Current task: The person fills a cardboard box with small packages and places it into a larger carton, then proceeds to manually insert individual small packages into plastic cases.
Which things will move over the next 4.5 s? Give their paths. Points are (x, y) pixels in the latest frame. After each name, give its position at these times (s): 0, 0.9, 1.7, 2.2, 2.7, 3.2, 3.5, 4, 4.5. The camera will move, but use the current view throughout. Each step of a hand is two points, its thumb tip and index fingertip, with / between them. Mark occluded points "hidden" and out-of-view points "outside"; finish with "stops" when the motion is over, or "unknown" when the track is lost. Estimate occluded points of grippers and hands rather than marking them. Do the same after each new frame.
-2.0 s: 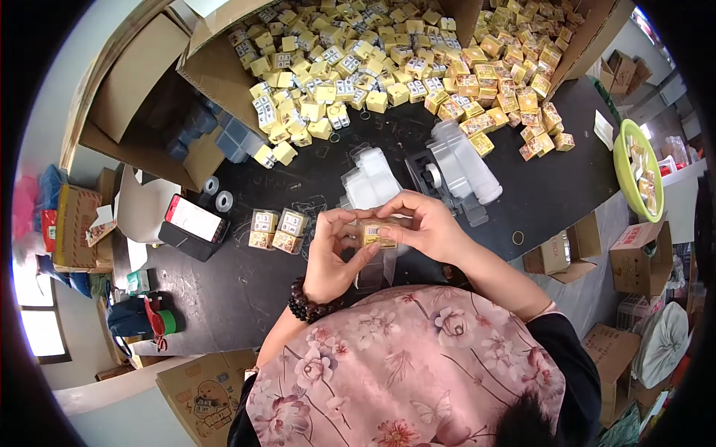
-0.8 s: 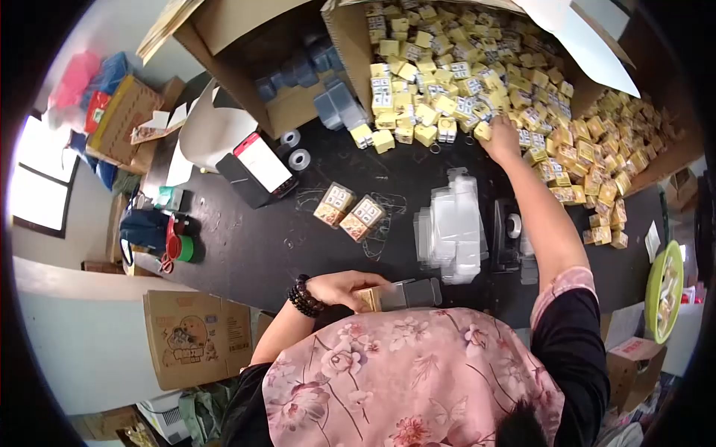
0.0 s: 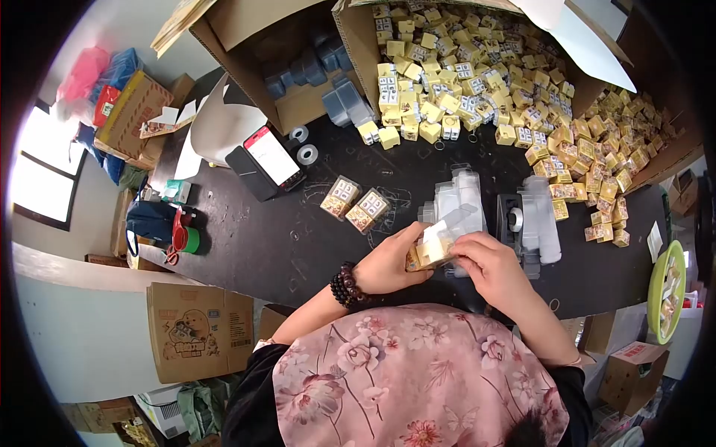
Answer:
clear plastic case with yellow box: (440, 242) (448, 261) (447, 284) (457, 290) (486, 280) (489, 274) (487, 270) (401, 217) (367, 204)
yellow keychain toy: (439, 245) (449, 251) (448, 276) (458, 283) (491, 274) (493, 266) (488, 267) (401, 214) (372, 197)
clear plastic case: hidden hidden hidden hidden hidden hidden hidden (462, 224) (447, 214)
left hand: (429, 274)/(433, 234) (439, 267)/(458, 226) (450, 286)/(462, 265) (460, 285)/(469, 263) (500, 253)/(504, 254) (494, 264)/(501, 241) (488, 275)/(496, 233) (407, 226)/(395, 202) (434, 228)/(433, 200)
right hand: (462, 263)/(454, 250) (465, 257)/(467, 237) (452, 268)/(457, 263) (468, 284)/(462, 276) (526, 254)/(521, 253) (522, 282)/(519, 279) (499, 273)/(492, 286) (465, 231)/(488, 211) (464, 223)/(462, 207)

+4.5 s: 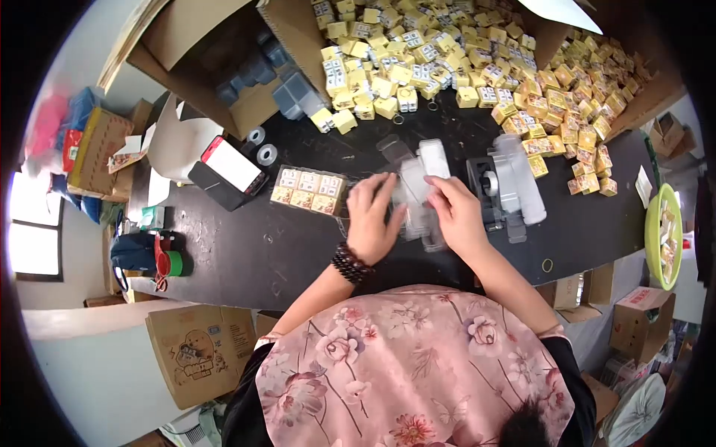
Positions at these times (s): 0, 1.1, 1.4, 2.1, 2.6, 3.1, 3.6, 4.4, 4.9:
clear plastic case: (412, 190) (446, 275) (402, 218) (412, 205) (406, 210) (424, 221) (427, 240) (387, 262) (358, 227)
small yellow printed box: hidden (508, 109) (491, 96) (461, 183) (435, 202) (424, 216) (432, 228) (369, 247) (356, 245)
yellow keychain toy: hidden hidden hidden hidden hidden hidden hidden (406, 96) (421, 114)
left hand: (401, 207)/(393, 178) (416, 272)/(427, 268) (395, 237)/(401, 210) (399, 228)/(402, 195) (409, 237)/(421, 214) (415, 239)/(411, 201) (425, 239)/(414, 202) (364, 251)/(362, 233) (363, 253)/(359, 219)
right hand: (432, 196)/(427, 180) (496, 115)/(509, 106) (482, 100)/(495, 84) (463, 196)/(473, 162) (447, 217)/(442, 186) (439, 225)/(443, 197) (442, 223)/(447, 218) (407, 107)/(403, 96) (417, 118)/(419, 99)

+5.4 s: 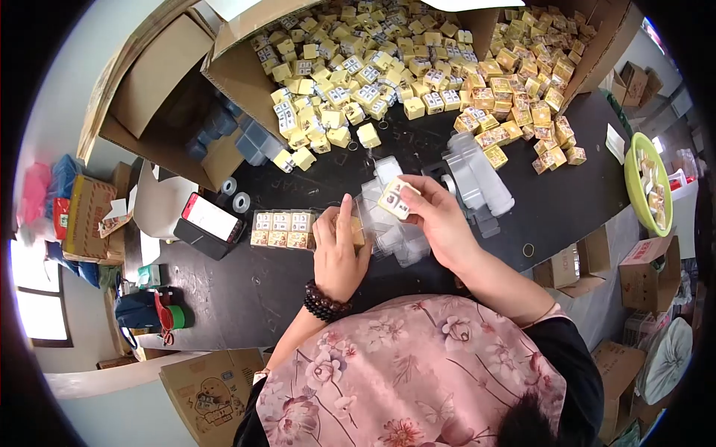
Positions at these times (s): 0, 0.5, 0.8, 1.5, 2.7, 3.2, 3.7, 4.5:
clear plastic case: (360, 226) (373, 220) (381, 234) (382, 213) (321, 253) (317, 246) (342, 265) (367, 279)
small yellow printed box: (355, 232) (363, 230) (357, 232) hidden (319, 263) (318, 250) (341, 278) (374, 295)
yellow keychain toy: (397, 198) (377, 218) (379, 232) (461, 228) hidden hidden hidden hidden
yellow keychain toy: (368, 135) (368, 135) (368, 135) (368, 135) (367, 140) (340, 237) (343, 264) (369, 271)
left hand: (365, 239)/(346, 195) (372, 239)/(355, 202) (362, 243)/(391, 215) (378, 236)/(414, 198) (339, 273)/(307, 234) (331, 261)/(306, 218) (363, 290)/(354, 236) (345, 263)/(381, 245)
right hand: (403, 191)/(396, 181) (399, 220)/(396, 215) (406, 217)/(391, 213) (481, 212)/(457, 208) (364, 153)/(365, 133) (347, 246)/(330, 217) (368, 273)/(349, 264) (374, 275)/(367, 256)

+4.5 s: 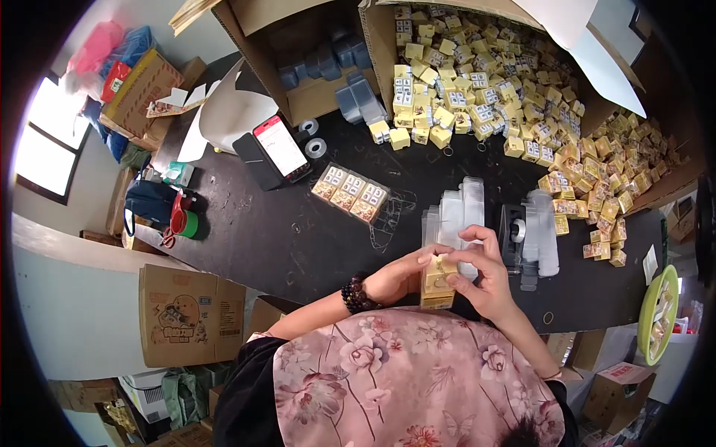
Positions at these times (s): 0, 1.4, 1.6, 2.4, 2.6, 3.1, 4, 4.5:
clear plastic case: (437, 280) (473, 284) (482, 285) (487, 273) (481, 271) (456, 262) (486, 274) (477, 255)
small yellow printed box: (436, 297) (462, 293) (471, 294) (464, 288) (461, 286) (454, 281) (480, 287) (479, 271)
yellow keychain toy: (440, 274) (480, 279) (490, 280) (492, 271) (484, 269) (459, 248) (491, 265) (479, 244)
left hand: (429, 257)/(457, 254) (485, 267)/(497, 260) (501, 267)/(507, 261) (498, 272)/(506, 240) (491, 269)/(499, 237) (453, 213)/(487, 241) (497, 240)/(510, 263) (473, 220)/(498, 236)
right hand: (449, 280)/(449, 259) (529, 267)/(530, 261) (516, 265)/(513, 265) (515, 287)/(508, 293) (504, 276)/(493, 294) (461, 306)/(466, 294) (523, 265)/(518, 265) (502, 293)/(499, 295)

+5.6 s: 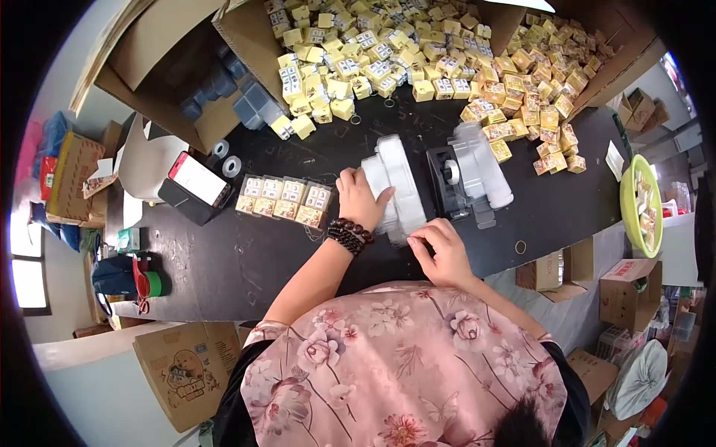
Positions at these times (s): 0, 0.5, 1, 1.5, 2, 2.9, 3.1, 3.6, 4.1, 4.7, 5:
clear plastic case: (386, 196) (398, 186) (393, 217) (387, 224) (411, 262) (405, 216) (409, 204) (397, 211) (388, 207) (394, 234) (394, 232)
small yellow printed box: (500, 151) (500, 151) (500, 151) (500, 151) (500, 151) (496, 182) (458, 201) (429, 207) (418, 194) (399, 224) (400, 221)
left hand: (387, 188)/(361, 169) (394, 209)/(378, 175) (401, 235)/(388, 209) (392, 231)/(379, 229) (397, 266)/(397, 268) (406, 230)/(405, 199) (409, 228)/(403, 191) (398, 235)/(396, 214) (395, 238)/(397, 212) (392, 244)/(390, 200) (396, 236)/(377, 202)
right hand: (413, 241)/(416, 238) (412, 210)/(418, 183) (417, 236)/(420, 191) (405, 238)/(421, 190) (483, 181)/(484, 168) (499, 189)/(511, 153) (458, 207)/(464, 180) (434, 220)/(436, 185) (435, 208)/(447, 177) (411, 225)/(408, 209) (406, 215)/(408, 209)

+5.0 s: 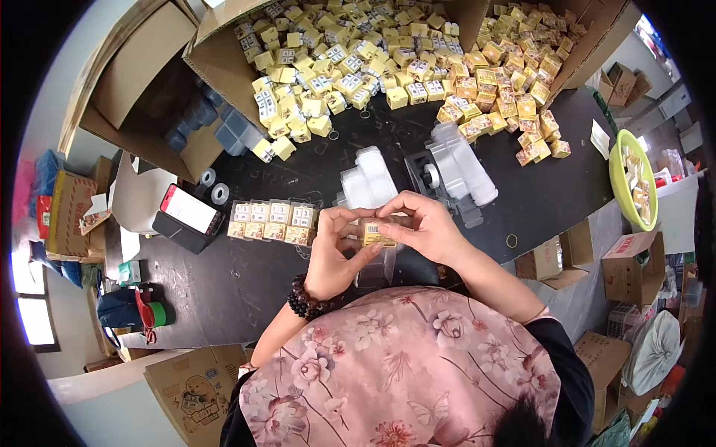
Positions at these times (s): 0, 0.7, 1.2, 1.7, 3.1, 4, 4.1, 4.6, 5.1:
clear plastic case: (377, 244) (420, 249) (427, 244) (409, 230) (306, 240) (334, 248) (338, 248) (349, 250) (365, 272)
small yellow printed box: (379, 232) (428, 244) (433, 238) (412, 224) (293, 261) (331, 263) (335, 265) (355, 271) (367, 288)
yellow keychain toy: hidden hidden hidden hidden (333, 217) (334, 243) (337, 244) (348, 242) (362, 262)
left hand: (378, 248)/(355, 217) (424, 251)/(430, 234) (431, 246)/(435, 221) (404, 250)/(417, 234) (315, 262)/(289, 225) (358, 269)/(336, 220) (362, 270)/(340, 221) (318, 236)/(352, 216) (339, 255)/(370, 235)
right hand: (385, 226)/(386, 220) (453, 210)/(451, 207) (447, 227)/(445, 229) (427, 231)/(422, 235) (334, 233)/(327, 196) (344, 248)/(345, 239) (348, 243)/(351, 231) (360, 252)/(351, 226) (366, 245)/(385, 242)

